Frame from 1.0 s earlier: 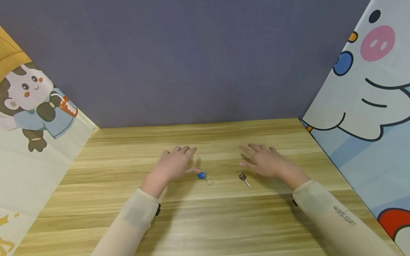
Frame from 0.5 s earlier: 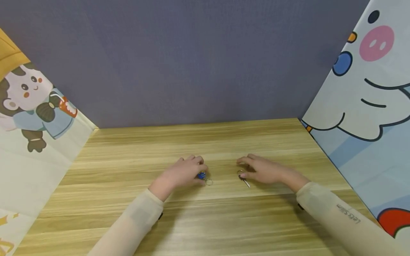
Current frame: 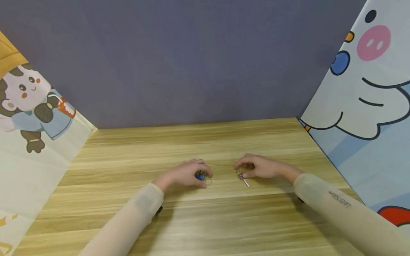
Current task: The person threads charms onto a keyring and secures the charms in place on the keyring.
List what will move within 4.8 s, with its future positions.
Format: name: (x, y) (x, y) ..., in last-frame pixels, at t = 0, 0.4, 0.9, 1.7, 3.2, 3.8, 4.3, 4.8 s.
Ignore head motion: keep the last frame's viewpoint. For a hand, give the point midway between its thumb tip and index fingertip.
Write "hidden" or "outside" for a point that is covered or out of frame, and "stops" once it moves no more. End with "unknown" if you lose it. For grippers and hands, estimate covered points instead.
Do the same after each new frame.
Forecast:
blue charm with small ring: (201, 176) (201, 176) (202, 175) (203, 175) (211, 164) (212, 170) (214, 171) (218, 168)
silver key on keyring: (242, 178) (242, 178) (242, 177) (242, 175) (237, 154) (227, 159) stops
left hand: (212, 184) (212, 183) (212, 184) (209, 183) (213, 155) (215, 160) stops
right hand: (240, 174) (240, 174) (241, 175) (244, 173) (234, 152) (224, 157) (220, 163) (222, 161)

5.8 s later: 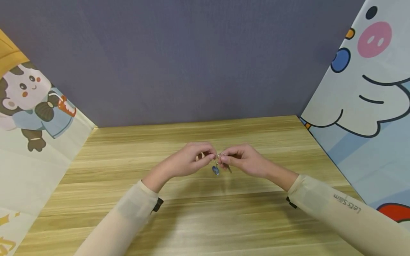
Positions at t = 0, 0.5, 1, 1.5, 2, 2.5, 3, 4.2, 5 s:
blue charm with small ring: (216, 170) (220, 172) (221, 173) (217, 172) (218, 168) (220, 163) (219, 167) (219, 161) (219, 168)
left hand: (217, 160) (218, 164) (218, 165) (223, 166) (220, 158) (218, 160) (217, 163) (219, 152) (218, 162)

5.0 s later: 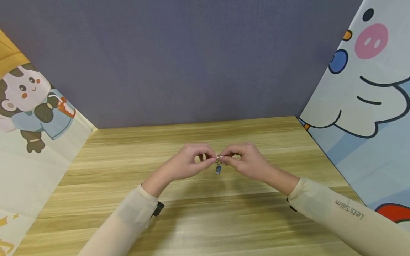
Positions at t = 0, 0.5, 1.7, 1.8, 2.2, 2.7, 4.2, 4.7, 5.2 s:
silver key on keyring: (222, 160) (222, 161) (227, 168) (228, 169) (227, 166) (221, 159) (224, 161) (227, 163) (222, 165)
right hand: (221, 161) (221, 162) (224, 168) (223, 168) (221, 163) (221, 162) (219, 157) (221, 161) (220, 170)

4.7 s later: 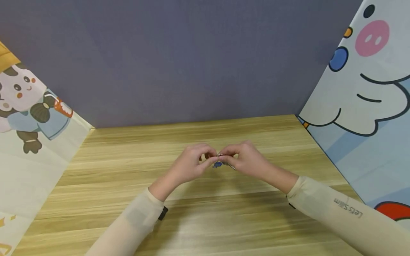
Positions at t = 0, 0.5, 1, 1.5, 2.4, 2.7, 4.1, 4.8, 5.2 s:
blue charm with small ring: (218, 164) (215, 174) (214, 171) (214, 168) (216, 172) (215, 171) (218, 168) stops
left hand: (220, 161) (218, 170) (215, 166) (215, 166) (216, 168) (216, 169) (216, 162) (216, 166) (217, 166)
right hand: (220, 161) (220, 170) (218, 165) (217, 165) (219, 168) (219, 169) (221, 165) stops

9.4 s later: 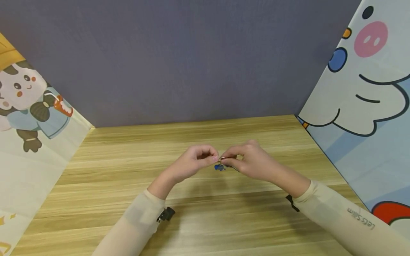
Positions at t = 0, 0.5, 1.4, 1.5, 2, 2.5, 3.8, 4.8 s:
blue charm with small ring: (220, 167) (221, 167) (222, 165) (224, 165) (213, 167) (214, 167) (207, 171) (204, 162)
silver key on keyring: (227, 164) (231, 166) (231, 166) (231, 165) (225, 162) (227, 165) (232, 157) (235, 161)
right hand: (222, 164) (223, 163) (224, 160) (224, 161) (221, 162) (221, 160) (227, 160) (232, 165)

